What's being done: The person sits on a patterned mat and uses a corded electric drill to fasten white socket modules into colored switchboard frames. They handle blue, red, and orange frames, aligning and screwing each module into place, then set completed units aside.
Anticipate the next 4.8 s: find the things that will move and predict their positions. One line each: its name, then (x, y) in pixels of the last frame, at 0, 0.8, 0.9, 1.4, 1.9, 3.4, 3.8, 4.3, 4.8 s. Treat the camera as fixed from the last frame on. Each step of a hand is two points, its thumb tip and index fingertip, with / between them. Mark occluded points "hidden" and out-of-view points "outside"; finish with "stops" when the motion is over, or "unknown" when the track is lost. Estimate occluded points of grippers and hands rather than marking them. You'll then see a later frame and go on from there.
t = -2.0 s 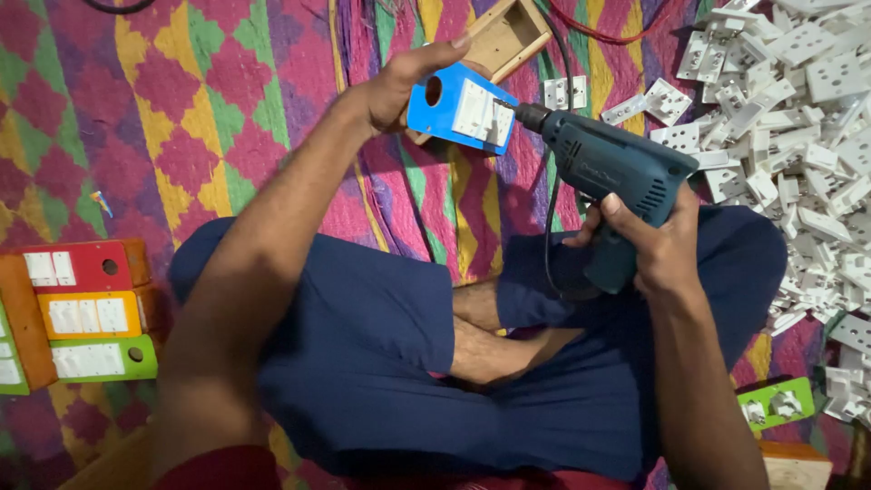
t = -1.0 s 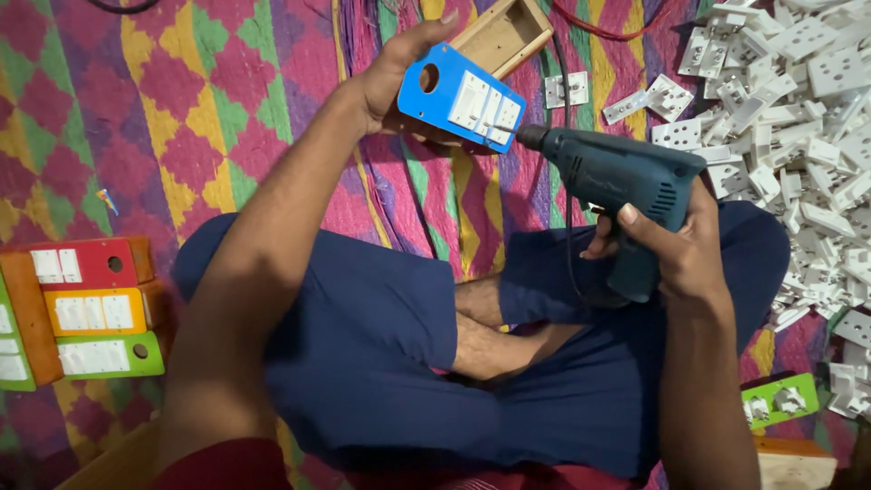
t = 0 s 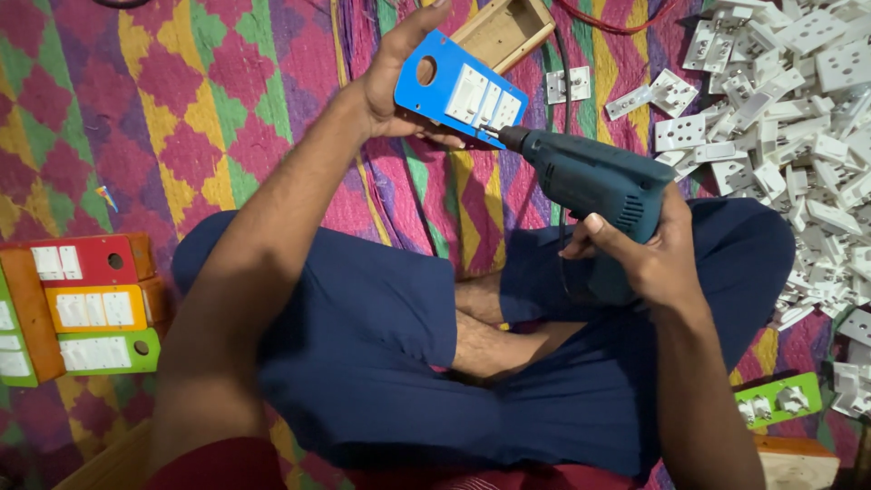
teal corded electric drill: (599, 184) (589, 192) (589, 191) (588, 190) (587, 192) (600, 163) (621, 171) (624, 166) (622, 174)
blue switchboard faceplate: (461, 95) (463, 90) (463, 89) (462, 89) (462, 88) (453, 82) (458, 82) (464, 84) (463, 125)
left hand: (435, 13)/(490, 85) (434, 12)/(497, 69) (432, 14)/(492, 67) (435, 6)/(497, 68) (415, 1)/(496, 63) (441, 48)/(464, 74) (446, 54)/(475, 78) (452, 56)/(499, 92) (471, 78)/(493, 97)
right hand: (589, 218)/(606, 177) (574, 227)/(610, 175) (574, 226)/(610, 176) (573, 226)/(614, 167) (570, 226)/(602, 174) (578, 199)/(618, 158) (597, 205)/(636, 160) stops

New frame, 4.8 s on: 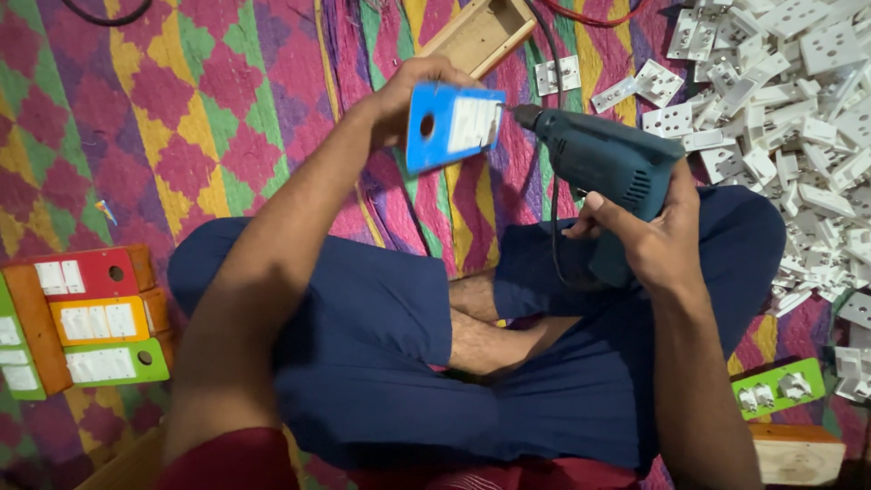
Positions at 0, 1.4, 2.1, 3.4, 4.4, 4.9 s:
blue switchboard faceplate: (453, 125) (475, 87) (473, 98) (463, 125) (456, 132) (456, 140)
left hand: (458, 78)/(482, 96) (484, 65)/(476, 37) (483, 70)/(480, 44) (480, 89)/(476, 69) (478, 98)/(472, 77) (498, 122)/(468, 74)
right hand: (590, 193)/(619, 151) (585, 218)/(642, 160) (574, 220)/(630, 158) (581, 199)/(587, 162) (587, 199)/(587, 172) (606, 188)/(604, 162)

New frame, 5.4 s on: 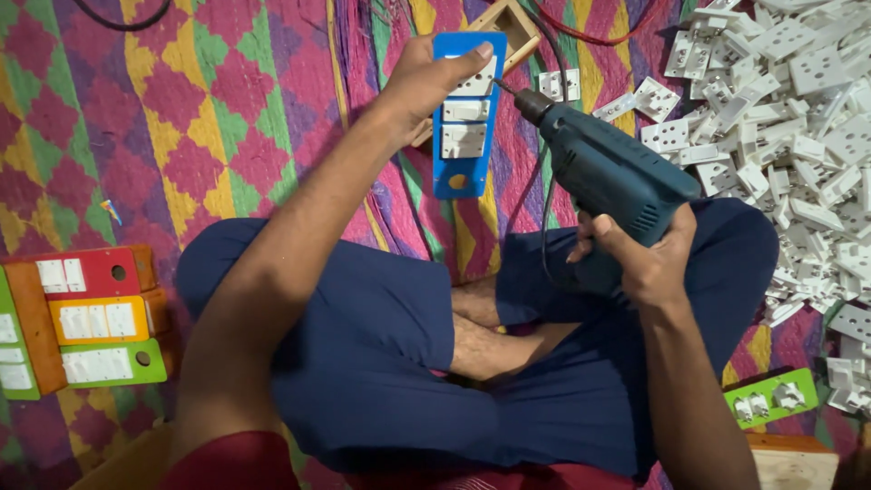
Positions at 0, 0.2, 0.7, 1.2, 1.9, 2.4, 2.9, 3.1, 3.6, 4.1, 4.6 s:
teal corded electric drill: (616, 174) (608, 176) (602, 183) (590, 184) (589, 182) (587, 183) (563, 129) (558, 122) (554, 124) (566, 131) (566, 131)
blue switchboard faceplate: (465, 116) (465, 118) (458, 128) (451, 128) (448, 128) (447, 131) (403, 97) (422, 95) (458, 181) (453, 230) (451, 211)
left hand: (484, 53)/(485, 60) (487, 53)/(487, 54) (494, 55)/(483, 67) (488, 49)/(475, 72) (487, 57)/(480, 63) (486, 57)/(478, 62) (423, 3)/(423, 11) (448, 2)/(446, 15) (485, 64)/(523, 106) (477, 105)/(512, 152) (452, 78)/(493, 145)
right hand: (595, 218)/(600, 182) (587, 222)/(594, 184) (578, 221)/(594, 186) (566, 228)/(598, 169) (567, 221)/(569, 189) (566, 220)/(567, 193) (586, 135)/(543, 140) (551, 150)/(546, 138) (536, 175)/(570, 137) (483, 200)/(509, 168) (468, 210)/(482, 190)

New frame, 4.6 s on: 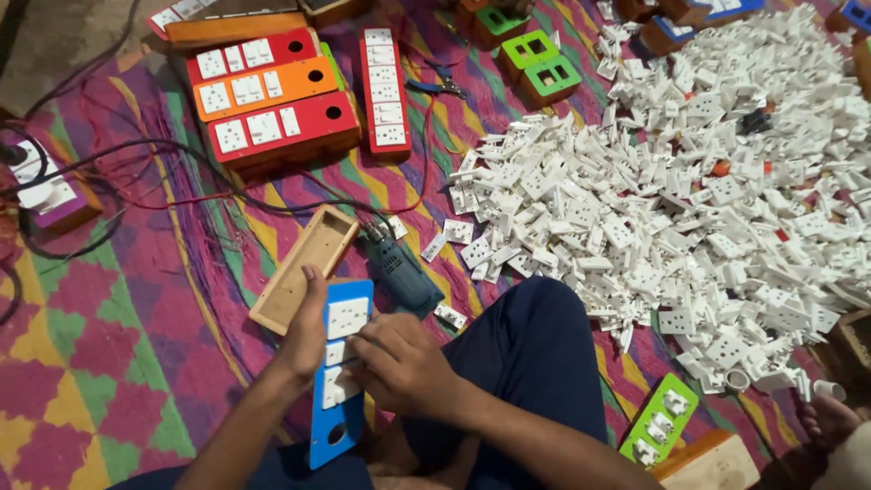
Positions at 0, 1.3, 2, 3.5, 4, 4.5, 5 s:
blue switchboard faceplate: (342, 372) (332, 325) (382, 275) (346, 296) (321, 257) (319, 255) (273, 306)
wooden switchboard box: (305, 269) (305, 269) (305, 269) (305, 269) (329, 260) (326, 261) (276, 314)
left hand: (305, 268)/(361, 303) (278, 239)/(336, 247) (318, 241)/(339, 240) (386, 287)/(320, 275) (348, 275)/(305, 211) (347, 270)/(308, 212) (303, 321)/(294, 249)
right hand: (355, 364)/(356, 342) (362, 374)/(347, 343) (414, 308)/(423, 320) (388, 342)/(402, 337) (380, 352)/(384, 327) (375, 379)/(372, 355) (386, 376)/(383, 355)

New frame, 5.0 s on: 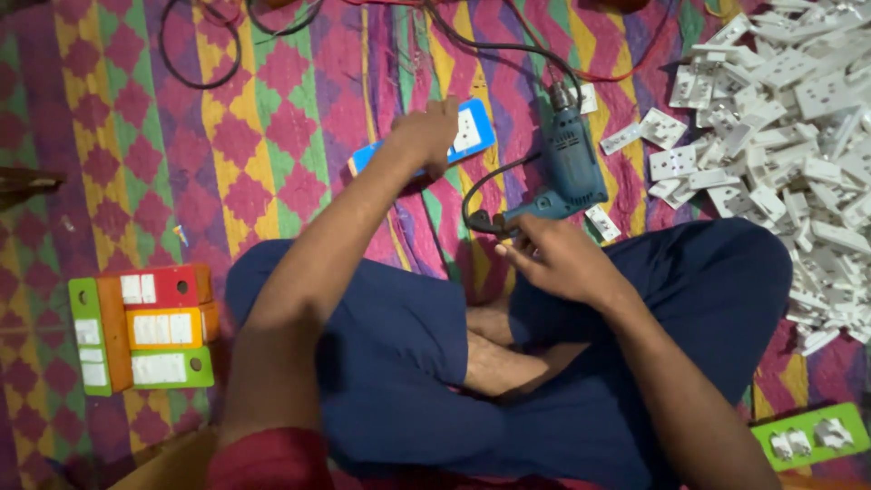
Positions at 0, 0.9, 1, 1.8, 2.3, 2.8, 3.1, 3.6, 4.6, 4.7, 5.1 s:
teal corded electric drill: (572, 157) (572, 157) (572, 157) (572, 157) (572, 157) (572, 157) (572, 157) (572, 157) (559, 150) (560, 149) (544, 155)
blue switchboard faceplate: (423, 144) (418, 151) (418, 150) (247, 233) (100, 305) (101, 329) stops
wooden switchboard box: (423, 152) (424, 158) (426, 157) (265, 239) (146, 299) (140, 325) stops
left hand: (443, 169)/(458, 91) (499, 163)/(492, 95) (476, 172)/(471, 91) unknown
right hand: (501, 254)/(506, 233) (517, 251)/(524, 232) (525, 246)/(532, 226) (582, 218)/(591, 221) (580, 223)/(590, 220) (596, 230)/(606, 232) (603, 228)/(605, 219) (625, 193)/(644, 174) (517, 195)/(573, 154) (516, 196)/(570, 155) (506, 202)/(553, 145)

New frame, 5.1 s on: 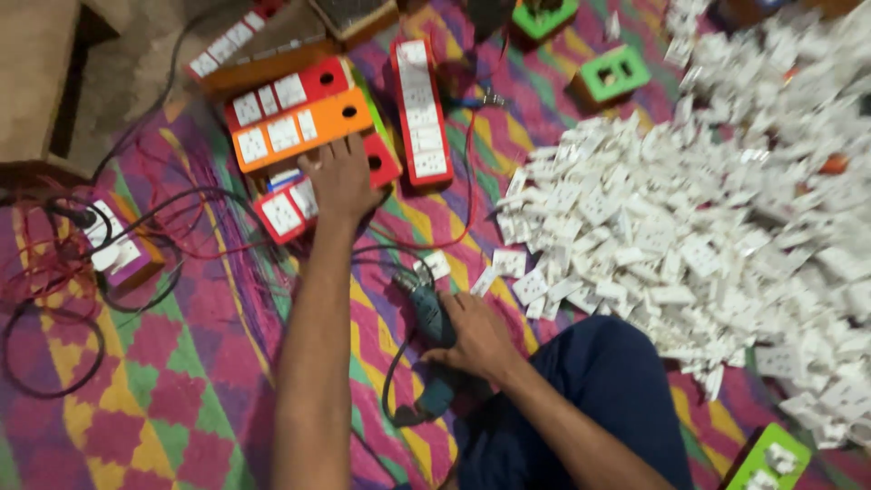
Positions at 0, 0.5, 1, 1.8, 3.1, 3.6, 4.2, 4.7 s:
teal corded electric drill: (433, 323) (454, 306) (465, 275) (568, 208) (494, 303) (507, 299) (484, 306) (473, 319)
red switchboard faceplate: (327, 188) (314, 302) (296, 390) (356, 364) (339, 331) (339, 309) (359, 296) (365, 294)
wooden switchboard box: (335, 207) (320, 324) (308, 415) (360, 393) (359, 369) stops
left hand: (382, 192)/(351, 133) (374, 293)/(327, 235) (348, 369)/(278, 319) (415, 368)/(383, 305) (332, 276)/(320, 282) (323, 268)/(319, 263) (360, 307)/(347, 290) (362, 308)/(351, 291)
right hand: (425, 360)/(441, 294) (438, 348)/(479, 291) (469, 290)/(482, 284) (542, 266)/(577, 227) (486, 376)/(466, 326) (492, 382)/(473, 329) (489, 372)/(470, 321) (481, 382)/(460, 317)

